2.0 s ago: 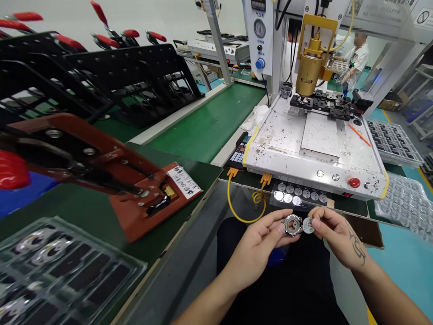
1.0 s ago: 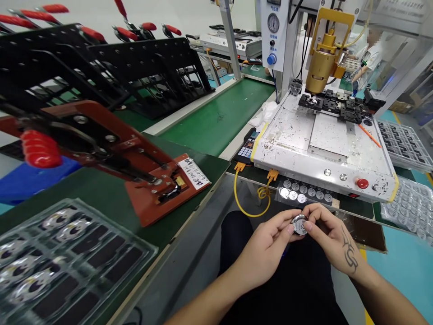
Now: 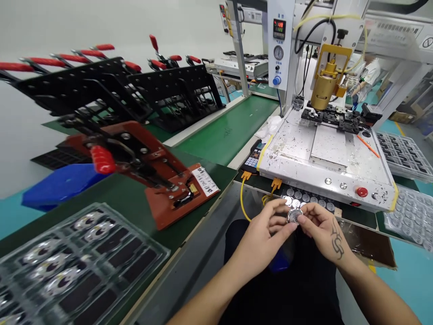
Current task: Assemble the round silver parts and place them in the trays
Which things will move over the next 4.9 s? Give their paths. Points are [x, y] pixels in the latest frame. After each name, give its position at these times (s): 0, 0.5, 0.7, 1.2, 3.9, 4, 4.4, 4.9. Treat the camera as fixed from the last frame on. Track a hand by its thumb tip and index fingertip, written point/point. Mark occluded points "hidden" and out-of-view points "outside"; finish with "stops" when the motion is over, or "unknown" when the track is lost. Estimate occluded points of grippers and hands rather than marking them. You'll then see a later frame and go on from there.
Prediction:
round silver watch case: [294, 216] [282, 220] [272, 218] [246, 191] [184, 199] stops
small silver disc: [294, 215] [283, 220] [273, 218] [246, 190] hidden hidden hidden hidden
round silver watch case: [64, 279] [64, 279] [64, 279] [64, 279] [64, 279] [64, 279] [49, 285] [237, 205]
red-handled toggle press lever: [103, 160] [103, 160] [103, 160] [85, 127] [106, 159] stops
left hand: [294, 222]/[291, 206] [284, 220]/[282, 225] [270, 220]/[270, 215] outside/[32, 136] outside outside [60, 284]/[15, 308] [221, 215]/[235, 215]
right hand: [296, 217]/[297, 219] [286, 233]/[276, 212] [279, 226]/[265, 210] [243, 201]/[239, 187] unknown

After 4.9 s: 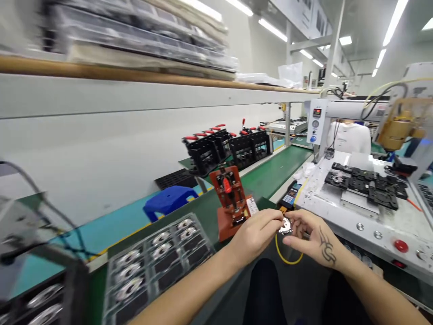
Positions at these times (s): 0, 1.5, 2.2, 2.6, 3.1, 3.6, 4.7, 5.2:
round silver watch case: [338, 179] [323, 167] [324, 222] [333, 251] [333, 250] [336, 251] [333, 256] [332, 259]
round silver watch case: [285, 226] hidden [345, 173] [345, 173] [345, 173] [345, 173] hidden hidden
left hand: [279, 227]/[286, 230] [322, 176]/[323, 167] [323, 236]/[325, 224] [330, 264]/[337, 253] [330, 262]/[337, 253] [333, 263]/[338, 252] [330, 256]/[335, 249] [332, 259]/[337, 252]
right hand: [283, 240]/[282, 218] [333, 179]/[336, 180] [429, 248]/outside [342, 253]/[336, 249] [339, 252]/[335, 247] [360, 269]/[355, 269] [343, 259]/[348, 272] [338, 260]/[343, 272]

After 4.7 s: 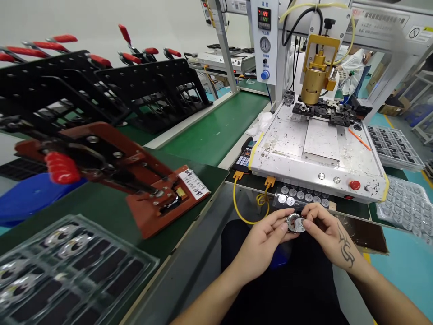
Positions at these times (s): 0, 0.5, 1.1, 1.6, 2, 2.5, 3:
round silver watch case: [294, 222] [293, 225] [292, 221] [282, 215] [265, 222] [243, 195] [197, 193]
small silver disc: [299, 225] [295, 227] [292, 219] [282, 214] [266, 221] [244, 194] [200, 192]
red-handled toggle press lever: [62, 168] [62, 168] [62, 168] [62, 168] [62, 168] [84, 181] [49, 174]
left hand: [291, 223]/[296, 210] [293, 226]/[298, 213] [291, 230]/[294, 215] [284, 220]/[280, 212] [268, 222]/[268, 225] [108, 175]/[76, 212] outside
right hand: [304, 220]/[309, 228] [300, 222]/[304, 230] [297, 223]/[305, 225] [284, 217]/[287, 219] [271, 233]/[255, 216] [248, 208]/[240, 190] [201, 200]/[196, 189]

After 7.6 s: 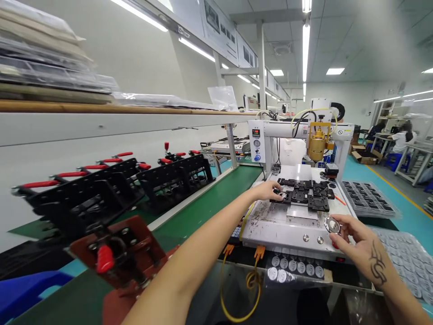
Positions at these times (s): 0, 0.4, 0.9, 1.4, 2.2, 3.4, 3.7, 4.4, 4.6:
round silver watch case: [278, 192] [279, 181] [244, 201] [243, 252] [280, 283] [277, 295] [277, 297] [277, 304] [277, 304]
small silver disc: hidden hidden hidden hidden hidden [291, 293] [293, 296] [277, 305] [277, 305]
round silver watch case: [332, 225] [304, 194] [292, 194] [279, 194] [279, 194] hidden hidden hidden hidden
left hand: [282, 199]/[282, 191] [282, 187]/[282, 180] [250, 210]/[248, 196] [246, 257]/[244, 241] [280, 297]/[284, 279] [278, 299]/[278, 283] [271, 295]/[279, 283] [272, 301]/[280, 286] [272, 304]/[281, 286]
right hand: [330, 232]/[329, 218] [301, 198]/[302, 192] [278, 197]/[283, 197] [346, 214]/[347, 214] [287, 276]/[282, 271] [291, 286]/[296, 296] [293, 288]/[301, 302] [281, 296]/[287, 308] [282, 297]/[288, 310]

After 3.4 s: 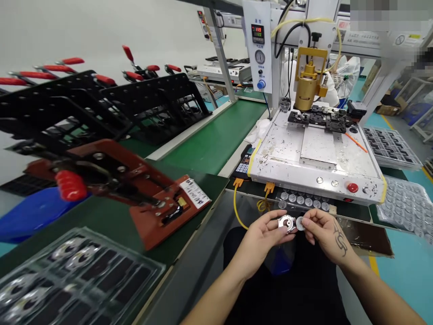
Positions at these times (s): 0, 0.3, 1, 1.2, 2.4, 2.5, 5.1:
round silver watch case: [287, 223] [288, 225] [287, 230] [287, 230] [270, 225] [266, 228] [166, 219]
small silver disc: [300, 223] [302, 225] [288, 232] [289, 232] [269, 224] [266, 229] hidden
red-handled toggle press lever: [71, 186] [71, 186] [71, 186] [71, 186] [71, 186] [71, 186] outside
left hand: [290, 228]/[286, 214] [284, 225]/[289, 215] [285, 231]/[291, 218] [285, 232]/[291, 218] [270, 229]/[269, 229] [268, 230]/[267, 232] unknown
right hand: [302, 219]/[304, 225] [304, 220]/[308, 229] [293, 226]/[297, 234] [293, 226]/[298, 235] [271, 235]/[268, 212] [270, 242]/[259, 222] outside/[42, 109]

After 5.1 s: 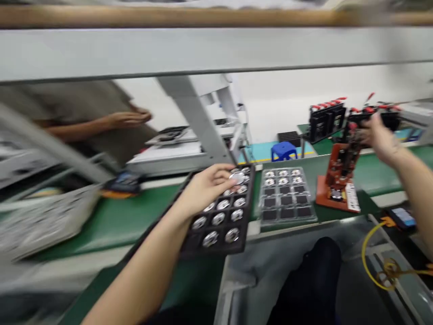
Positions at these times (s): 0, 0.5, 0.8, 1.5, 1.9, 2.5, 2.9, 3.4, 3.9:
round silver watch case: [237, 179] [169, 250] [182, 249] hidden hidden hidden hidden hidden hidden
round silver watch case: [297, 180] [297, 180] [297, 180] [294, 176] [403, 247] outside hidden outside hidden
red-handled toggle press lever: [362, 131] [357, 148] [355, 159] stops
left hand: [238, 182]/[233, 172] [174, 246]/[180, 246] [204, 228]/[208, 231] [301, 177]/[299, 174] [401, 243]/[411, 254] outside outside outside outside

